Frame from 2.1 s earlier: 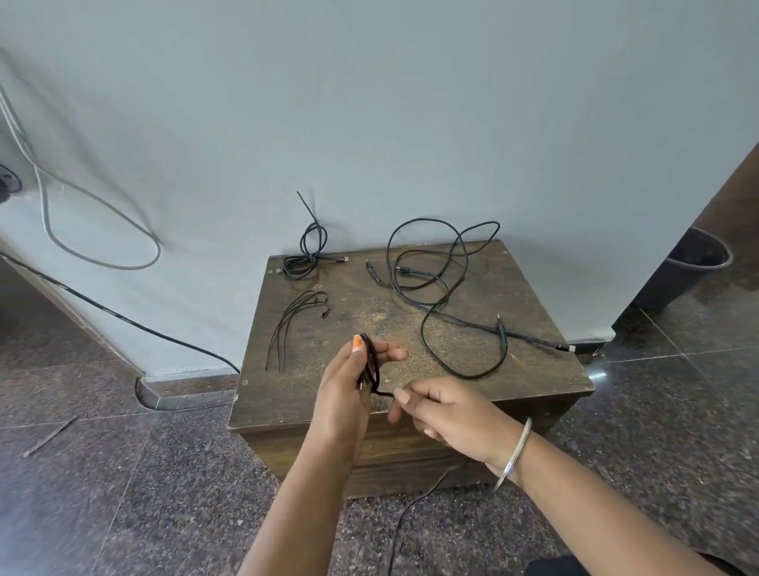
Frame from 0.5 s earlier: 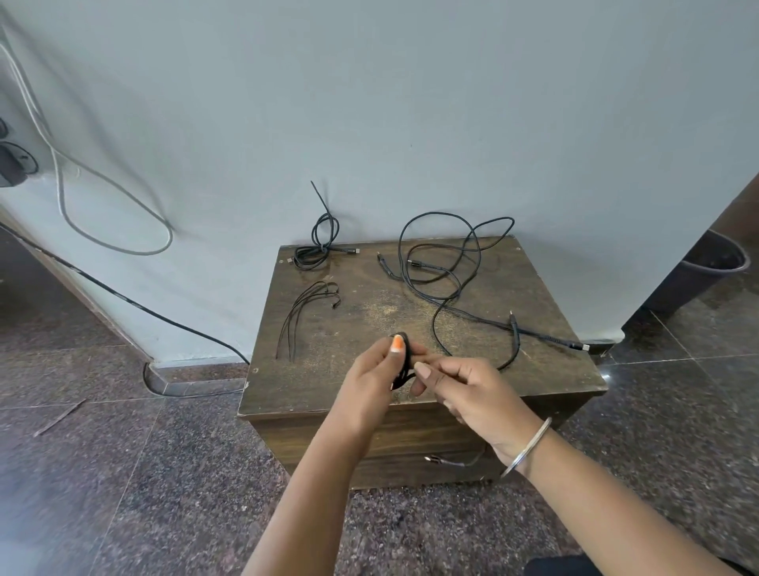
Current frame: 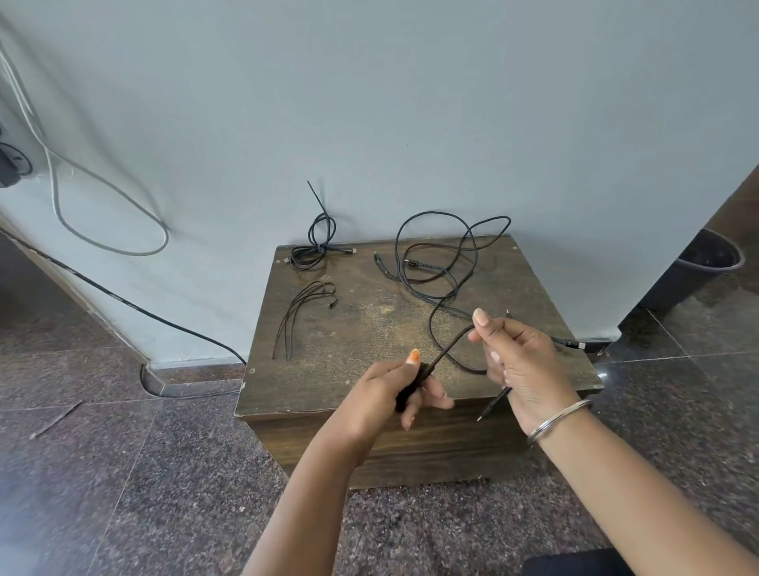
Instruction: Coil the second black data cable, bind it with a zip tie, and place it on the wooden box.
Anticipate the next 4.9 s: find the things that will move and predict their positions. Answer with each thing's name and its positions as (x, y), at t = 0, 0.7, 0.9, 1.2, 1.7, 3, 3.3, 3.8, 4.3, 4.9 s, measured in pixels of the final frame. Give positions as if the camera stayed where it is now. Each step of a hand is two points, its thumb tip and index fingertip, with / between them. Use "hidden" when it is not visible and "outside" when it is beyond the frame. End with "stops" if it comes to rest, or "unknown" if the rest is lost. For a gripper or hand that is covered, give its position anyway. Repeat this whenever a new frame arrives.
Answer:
black data cable: (413, 385) (377, 360) (382, 360) (398, 356) (427, 383) (367, 328) (347, 322) (318, 317) (332, 316) (351, 328)
black zip tie: hidden hidden hidden hidden hidden hidden (310, 289) (305, 274) (392, 339) (386, 360)
left hand: (412, 349)/(438, 390) (367, 324)/(401, 333) (377, 327)/(402, 342) (400, 342)/(417, 364) (425, 352)/(440, 400) (361, 326)/(374, 358) (342, 321)/(357, 350) (324, 309)/(345, 334) (341, 313)/(353, 336) (365, 322)/(373, 346)
right hand: (478, 310)/(472, 335) (404, 388)/(388, 398) (404, 395)/(386, 400) (408, 382)/(405, 382) (442, 341)/(440, 346) (367, 296)/(358, 317) (335, 300)/(325, 292) (345, 289)/(342, 288) (431, 372)/(425, 372) (416, 381)/(410, 379)

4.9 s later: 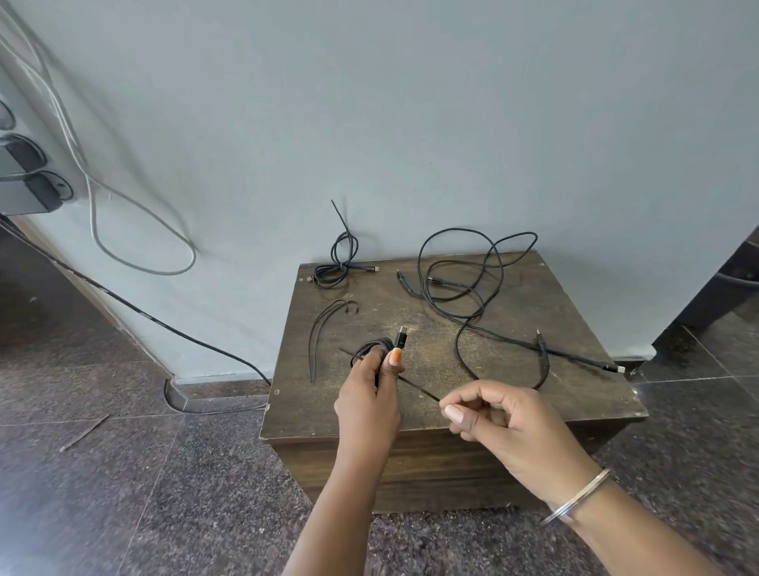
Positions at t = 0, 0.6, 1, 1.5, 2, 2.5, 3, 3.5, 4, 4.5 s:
black data cable: (377, 350) (404, 367) (430, 384) (434, 390) (436, 391) (431, 390) (437, 383) (457, 401) (479, 467) (471, 500)
black zip tie: (415, 386) (451, 398) (442, 370) (446, 375) (447, 379) (446, 391) (460, 379) (466, 389) (507, 386) (494, 394)
left hand: (392, 344)/(400, 369) (427, 361)/(419, 387) (462, 409)/(446, 419) (463, 407)/(448, 414) (466, 410)/(450, 414) (469, 411)/(450, 409) (464, 383)/(455, 418) (451, 377)/(447, 384) (486, 413)/(469, 451) (494, 442)/(472, 481)
right hand: (448, 409)/(441, 407) (465, 355)/(465, 340) (451, 356)/(460, 343) (451, 357)/(463, 345) (450, 363)/(459, 350) (445, 384)/(434, 376) (453, 361)/(452, 365) (462, 360)/(454, 355) (523, 326)/(528, 334) (510, 331)/(507, 335)

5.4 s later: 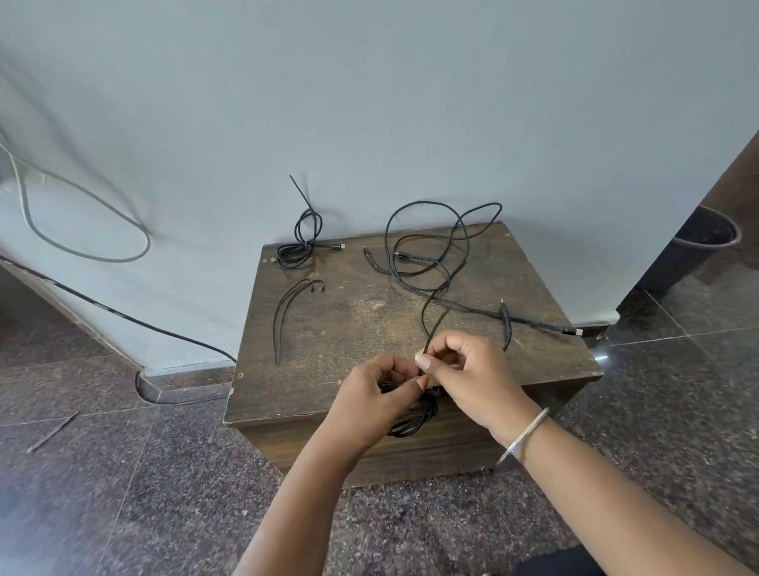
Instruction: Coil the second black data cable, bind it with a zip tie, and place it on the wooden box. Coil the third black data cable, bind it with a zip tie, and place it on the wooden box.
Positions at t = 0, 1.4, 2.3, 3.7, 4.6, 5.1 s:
black data cable: (413, 411) (412, 397) (385, 354) (333, 255) (341, 256) (341, 256)
black zip tie: (432, 336) (410, 334) (360, 277) (309, 209) (323, 208) (323, 208)
left hand: (425, 377)/(421, 380) (416, 378)/(411, 353) (382, 340)/(372, 324) (369, 332)/(363, 320) (414, 357)/(414, 343) (421, 369)/(424, 355)
right hand: (416, 353)/(424, 361) (423, 329)/(417, 350) (397, 354)/(402, 339) (350, 274)/(346, 273) (511, 343)/(484, 332) (456, 335)/(453, 338)

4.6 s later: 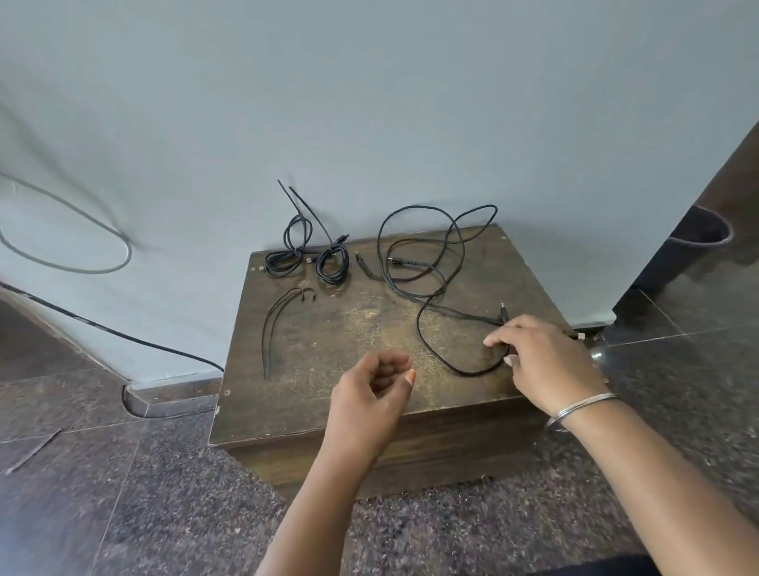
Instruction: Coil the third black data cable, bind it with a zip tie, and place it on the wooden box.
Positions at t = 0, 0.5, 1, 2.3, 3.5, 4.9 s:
black data cable: (425, 297) (413, 298) (382, 300) (349, 379) (349, 363) (377, 385)
left hand: (410, 370)/(410, 356) (418, 382)/(421, 368) (413, 374)/(425, 356) (344, 342)/(362, 317) (316, 332)/(341, 351) (356, 337)/(382, 366)
right hand: (511, 352)/(483, 340) (454, 346)/(451, 350) (384, 353)/(387, 342) (384, 380)/(378, 400) (382, 379)/(381, 407) (404, 387)/(385, 384)

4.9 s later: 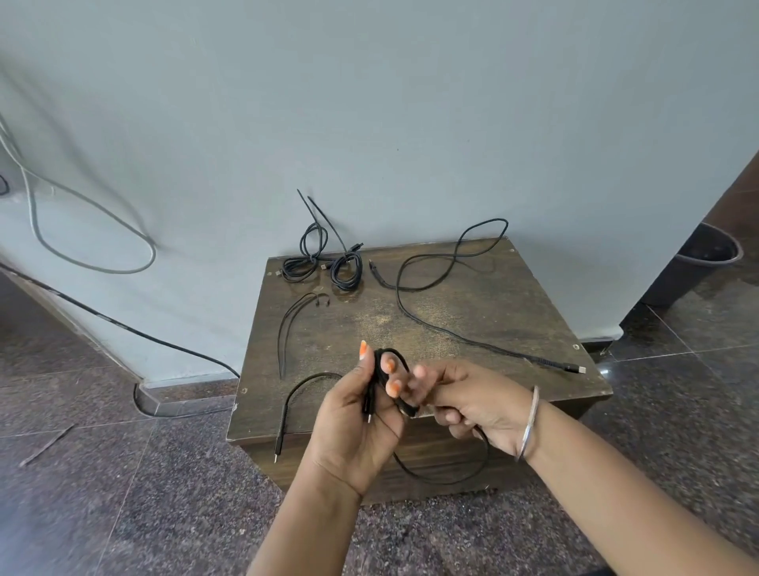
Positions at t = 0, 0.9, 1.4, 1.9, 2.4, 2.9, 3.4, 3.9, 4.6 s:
black data cable: (390, 386) (395, 376) (408, 403) (361, 378) (385, 377) (410, 407) (369, 376) (375, 372) (402, 405)
left hand: (372, 340)/(396, 368) (423, 366)/(421, 409) (397, 355)/(430, 392) (342, 339)/(371, 352) (389, 352)/(407, 389) (409, 360)/(452, 407) (355, 338)/(391, 353) (386, 352)/(408, 370) (398, 349)/(418, 432)
right hand: (415, 390)/(397, 386) (414, 394)/(428, 409) (417, 360)/(420, 372) (391, 394)/(382, 419) (394, 370)/(404, 407) (412, 357)/(418, 374) (402, 380)/(403, 406) (389, 403)/(388, 418) (390, 381)/(391, 376)

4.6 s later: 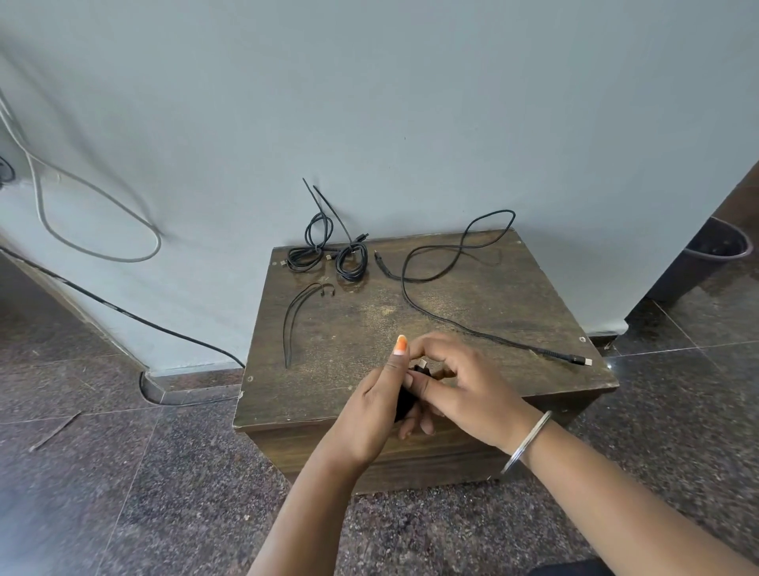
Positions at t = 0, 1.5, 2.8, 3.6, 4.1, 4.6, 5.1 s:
black data cable: (408, 394) (390, 374) (355, 352) (311, 337) (318, 335) (323, 337) (362, 339)
black zip tie: hidden hidden (267, 287) (375, 356) (360, 373) (354, 394) (374, 402)
left hand: (405, 338)/(424, 422) (366, 336)/(382, 364) (324, 329)/(348, 350) (283, 325)/(312, 333) (295, 324)/(317, 336) (298, 324)/(323, 335) (341, 325)/(360, 340)
right hand: (396, 370)/(398, 366) (378, 309)/(374, 327) (324, 275)/(323, 277) (412, 410)/(413, 414) (390, 446)/(393, 448) (381, 457)/(386, 461) (386, 430)/(386, 433)

